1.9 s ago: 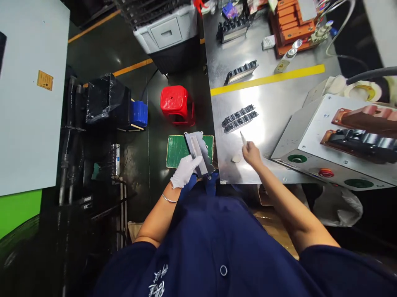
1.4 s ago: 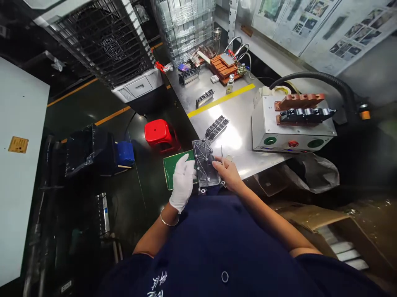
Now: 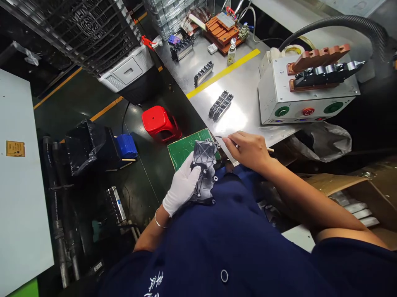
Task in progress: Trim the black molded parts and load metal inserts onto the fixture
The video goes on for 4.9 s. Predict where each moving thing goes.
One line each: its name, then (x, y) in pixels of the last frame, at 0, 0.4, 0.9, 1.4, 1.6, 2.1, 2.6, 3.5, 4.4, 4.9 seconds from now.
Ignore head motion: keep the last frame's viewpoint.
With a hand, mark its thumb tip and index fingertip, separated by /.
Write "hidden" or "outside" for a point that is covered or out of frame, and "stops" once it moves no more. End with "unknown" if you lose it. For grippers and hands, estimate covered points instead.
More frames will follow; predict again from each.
black ribbed molded part with metal strip: (204, 170) (203, 171) (203, 171) (198, 168) (197, 168) (196, 166) (194, 164) (217, 156) (380, 184) outside
slim trimming knife: (244, 144) (243, 148) (241, 146) (238, 154) (238, 152) (238, 155) (236, 155) (245, 156) hidden hidden
left hand: (199, 166)/(196, 150) (197, 166)/(193, 150) (196, 167)/(194, 151) (192, 164)/(188, 148) (191, 164)/(188, 148) (190, 161)/(186, 146) (187, 160)/(184, 145) (211, 153)/(206, 137) (351, 152)/(340, 148) unknown
right hand: (223, 141)/(229, 148) (218, 146)/(230, 153) (218, 142)/(229, 150) (213, 156)/(226, 160) (212, 154)/(226, 158) (212, 152)/(226, 158) (211, 151)/(226, 159) (238, 152)/(244, 165) (395, 185)/(379, 201) unknown

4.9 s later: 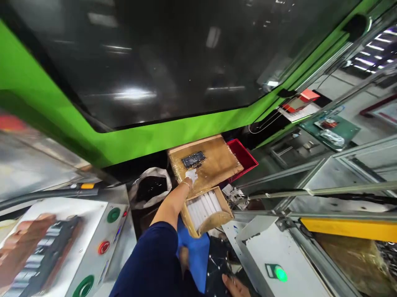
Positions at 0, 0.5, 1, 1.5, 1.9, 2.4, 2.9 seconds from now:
black ribbed molded part with metal strip: (198, 270) (210, 250) (183, 234) (182, 236) (186, 240) (186, 239) (181, 246)
slim trimming knife: hidden hidden (205, 253) hidden hidden hidden (199, 244)
black ribbed molded part: (194, 159) (180, 179) (11, 235) (23, 242) outside (6, 251) (6, 251)

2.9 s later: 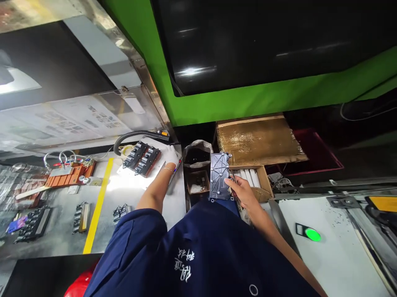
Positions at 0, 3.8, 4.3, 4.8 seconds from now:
black ribbed molded part with metal strip: (220, 176) outside outside outside
slim trimming knife: (234, 179) outside outside outside
left hand: (181, 156)/(175, 148) outside unknown
right hand: (224, 180)/(228, 183) outside outside outside

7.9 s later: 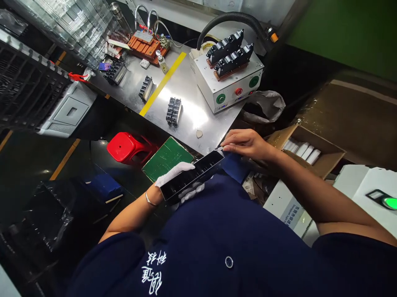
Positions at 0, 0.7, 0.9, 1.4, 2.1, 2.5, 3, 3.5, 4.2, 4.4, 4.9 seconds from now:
black ribbed molded part with metal strip: (192, 176) (202, 169) (203, 161) (207, 159) (204, 158) (203, 159) (200, 168) (206, 178) (198, 166) (196, 164) (198, 171)
slim trimming knife: (228, 146) (223, 144) (225, 138) (239, 156) (245, 149) (229, 156) (241, 158) (235, 167) (249, 148) (250, 149) (228, 158)
left hand: (195, 164)/(206, 183) (209, 161)/(213, 162) (209, 152)/(211, 154) (210, 168)/(200, 153) (207, 168)/(198, 152) (205, 170)/(197, 155) (199, 176)/(196, 161) (208, 179)/(218, 169) (199, 174)/(194, 159) (200, 173)/(193, 159) (198, 173)/(198, 161)
right hand: (223, 149)/(221, 149) (217, 144)/(222, 155) (225, 140)/(220, 148) (221, 164)/(231, 162) (219, 163)/(233, 162) (223, 160)/(225, 162) (223, 160)/(225, 166) (225, 170)/(245, 175) (216, 173)/(235, 162) (213, 168)/(235, 163) (215, 179)/(226, 165)

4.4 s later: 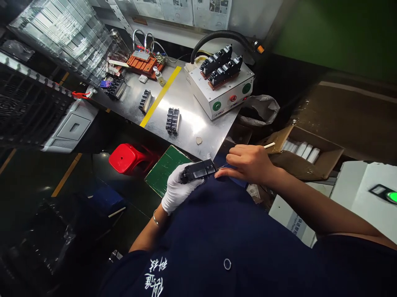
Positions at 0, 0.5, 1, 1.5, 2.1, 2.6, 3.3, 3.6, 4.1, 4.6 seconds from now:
black ribbed molded part with metal strip: (198, 172) (201, 178) (201, 178) (200, 177) (202, 162) (191, 160) (201, 160) (204, 159) (203, 162) (201, 161)
slim trimming knife: (248, 154) (228, 164) (221, 167) (219, 166) (218, 160) (212, 159) (223, 154) (227, 152) (225, 155) (228, 173)
left hand: (202, 180)/(195, 167) (201, 181)/(199, 168) (200, 176)/(205, 167) (197, 174)/(205, 164) (199, 166)/(194, 152) (191, 159)/(194, 153) (200, 157)/(206, 153) (199, 157)/(205, 152) (202, 163)/(205, 159) (202, 170)/(202, 163)
right hand: (215, 175)/(236, 168) (218, 185)/(227, 170) (216, 184)/(223, 171) (211, 179)/(222, 170) (206, 167)/(215, 167) (210, 156)/(210, 163) (222, 152)/(222, 155) (225, 151)/(225, 155) (224, 152)/(224, 159) (220, 190)/(231, 183)

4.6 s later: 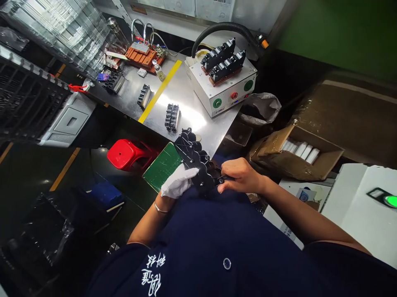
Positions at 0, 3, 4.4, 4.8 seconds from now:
black ribbed molded part with metal strip: (198, 160) (152, 175) (148, 178) (149, 178)
slim trimming knife: (226, 173) (177, 168) (172, 173) (168, 175)
left hand: (200, 169)/(200, 162) (131, 180)/(150, 168) (146, 176)/(153, 171) (144, 174)/(157, 170)
right hand: (217, 191)/(229, 183) (168, 181)/(171, 171) (170, 172)/(176, 172) (167, 178)/(171, 179)

